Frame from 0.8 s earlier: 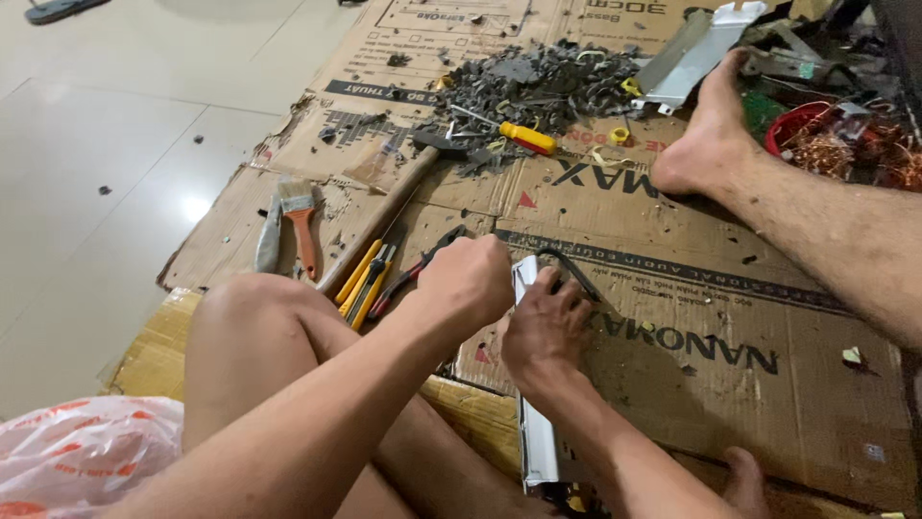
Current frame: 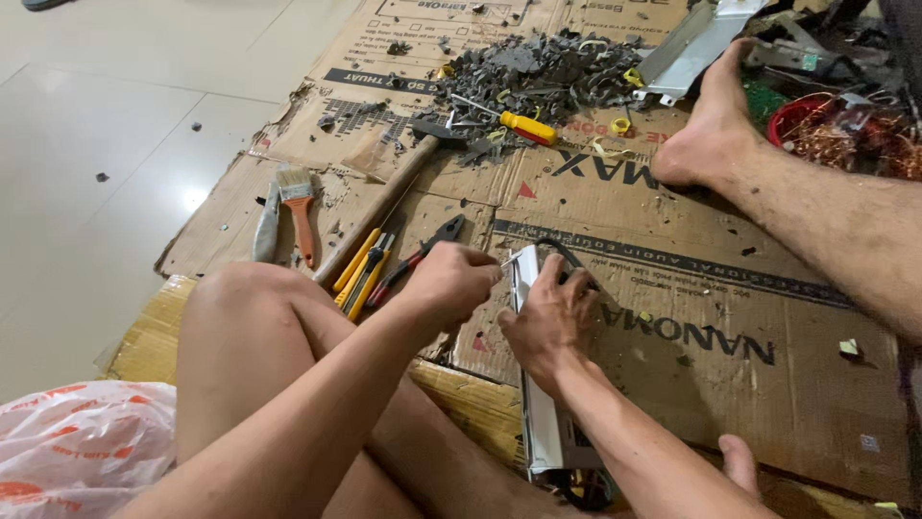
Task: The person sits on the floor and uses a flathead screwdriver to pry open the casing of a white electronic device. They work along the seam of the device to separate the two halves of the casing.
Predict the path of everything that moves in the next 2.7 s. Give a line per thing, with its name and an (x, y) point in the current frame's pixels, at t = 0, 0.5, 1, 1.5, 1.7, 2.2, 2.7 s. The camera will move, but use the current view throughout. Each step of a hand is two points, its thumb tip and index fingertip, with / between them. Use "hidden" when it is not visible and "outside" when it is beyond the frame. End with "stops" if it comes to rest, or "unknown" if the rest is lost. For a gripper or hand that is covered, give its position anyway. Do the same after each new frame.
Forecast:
flathead screwdriver: (498, 265) (497, 267) (516, 259) (528, 259) (529, 260) (532, 263) (535, 265)
left hand: (498, 271)/(503, 272) (488, 266)/(491, 271) (510, 276)/(516, 282) (528, 264)/(528, 269) (524, 264)/(525, 268) (527, 288)/(531, 284) (533, 286)/(535, 281)
right hand: (506, 314)/(550, 267) (511, 317)/(550, 265) (521, 318)/(556, 269) (522, 307)/(561, 269) (525, 311)/(566, 268) (522, 291)/(552, 273) (513, 292)/(566, 262)

